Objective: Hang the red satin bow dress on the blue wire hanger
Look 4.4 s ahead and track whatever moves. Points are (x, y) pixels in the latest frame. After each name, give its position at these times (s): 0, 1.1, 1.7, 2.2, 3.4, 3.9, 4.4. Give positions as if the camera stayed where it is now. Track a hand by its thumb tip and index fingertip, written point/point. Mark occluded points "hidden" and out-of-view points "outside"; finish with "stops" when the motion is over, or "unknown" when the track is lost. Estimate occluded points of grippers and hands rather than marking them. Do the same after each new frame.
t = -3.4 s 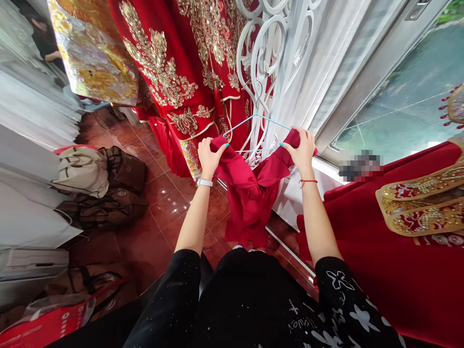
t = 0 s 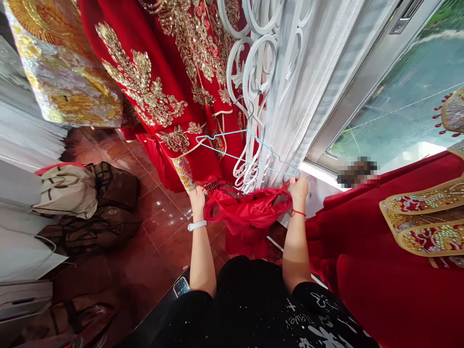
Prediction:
red satin bow dress: (247, 213) (241, 219) (241, 220) (241, 218) (239, 222) (244, 223) (256, 220)
right hand: (291, 177)/(292, 182) (248, 176)/(250, 171) (269, 158)/(272, 162) (272, 158)/(274, 163) (264, 163)/(269, 167) (267, 160)/(271, 166) (310, 164)/(309, 163)

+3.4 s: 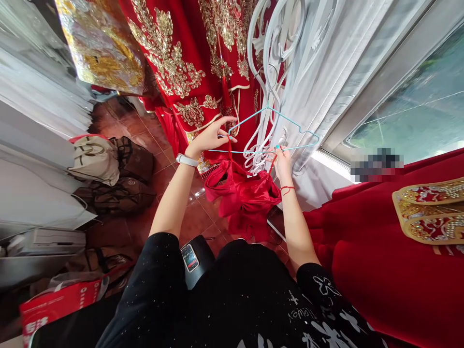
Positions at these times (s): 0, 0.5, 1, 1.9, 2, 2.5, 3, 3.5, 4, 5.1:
red satin bow dress: (244, 197) (248, 199) (260, 197) (259, 194) (257, 194) (255, 192) (253, 195) (250, 194) (250, 191) (251, 189)
left hand: (222, 125)/(218, 115) (235, 139)/(231, 142) (236, 139)/(229, 147) (232, 138)/(228, 146) (231, 138)/(230, 145) (232, 181)/(230, 175) (230, 192)/(229, 187) (220, 167)/(218, 174) (211, 150)/(210, 149) (229, 145)/(227, 141)
right hand: (275, 143)/(280, 149) (278, 141)/(282, 147) (323, 147)/(323, 147) (302, 126)/(304, 129) (301, 129)/(303, 130) (298, 148)/(302, 142) (266, 143)/(266, 150) (266, 143)/(266, 151) (267, 145)/(267, 152) (275, 151)/(276, 151)

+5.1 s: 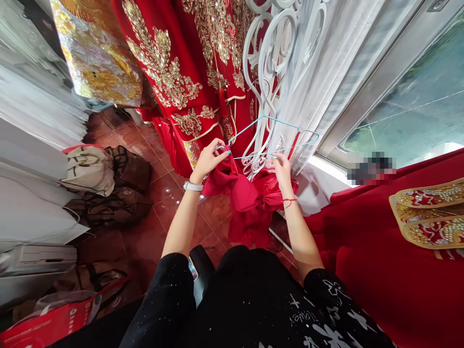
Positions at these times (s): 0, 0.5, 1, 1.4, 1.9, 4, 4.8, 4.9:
red satin bow dress: (250, 196) (252, 196) (252, 196) (253, 197) (258, 196) (260, 190) stops
right hand: (272, 158)/(274, 158) (287, 170)/(287, 168) (295, 186)/(296, 183) (301, 173)/(301, 175) (323, 165)/(326, 161) (299, 128)/(306, 102) unknown

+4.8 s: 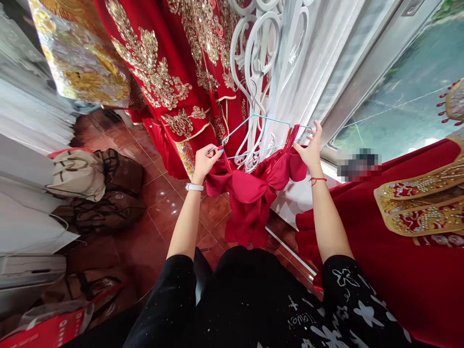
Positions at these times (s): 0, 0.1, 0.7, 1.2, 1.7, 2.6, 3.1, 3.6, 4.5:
left hand: (222, 151)/(216, 156) (220, 152)/(214, 153) (214, 166)/(209, 157) (209, 164)/(207, 158) (203, 160)/(200, 155) (227, 152)/(227, 143) (222, 144)/(224, 147) (218, 145)/(222, 138) (235, 137)/(239, 125)

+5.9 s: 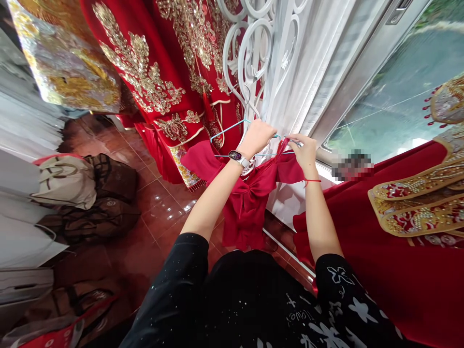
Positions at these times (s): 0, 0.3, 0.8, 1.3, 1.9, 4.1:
left hand: (271, 135)/(272, 139) (273, 134)/(273, 139) (273, 134)/(273, 139) (279, 140)/(277, 140) (286, 141)/(276, 143) (197, 191)/(187, 181)
right hand: (287, 143)/(284, 140) (287, 139)/(283, 140) (285, 140)/(284, 140) (290, 164)/(290, 156) (306, 152)/(305, 150) unknown

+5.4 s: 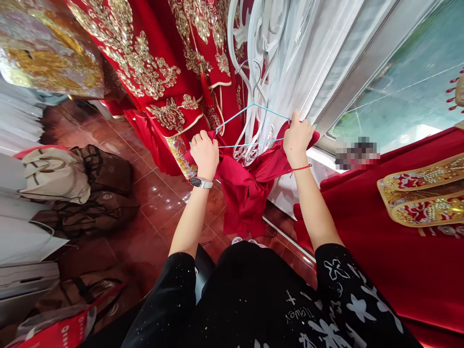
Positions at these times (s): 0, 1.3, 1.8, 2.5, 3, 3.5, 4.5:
red satin bow dress: (248, 184) (246, 184) (246, 187) (247, 186) (248, 198) (246, 199) (249, 203)
blue wire hanger: (255, 127) (252, 129) (253, 130) (248, 131) (242, 130) stops
left hand: (211, 141)/(207, 137) (194, 135)/(197, 138) (195, 138)/(195, 138) (177, 151)/(182, 140) (190, 164)/(194, 157) (205, 171)/(207, 172) (207, 191)/(209, 189)
right hand: (293, 127)/(289, 119) (294, 127)/(293, 121) (291, 129)/(291, 122) (306, 136)/(303, 131) (294, 152)/(289, 148) unknown

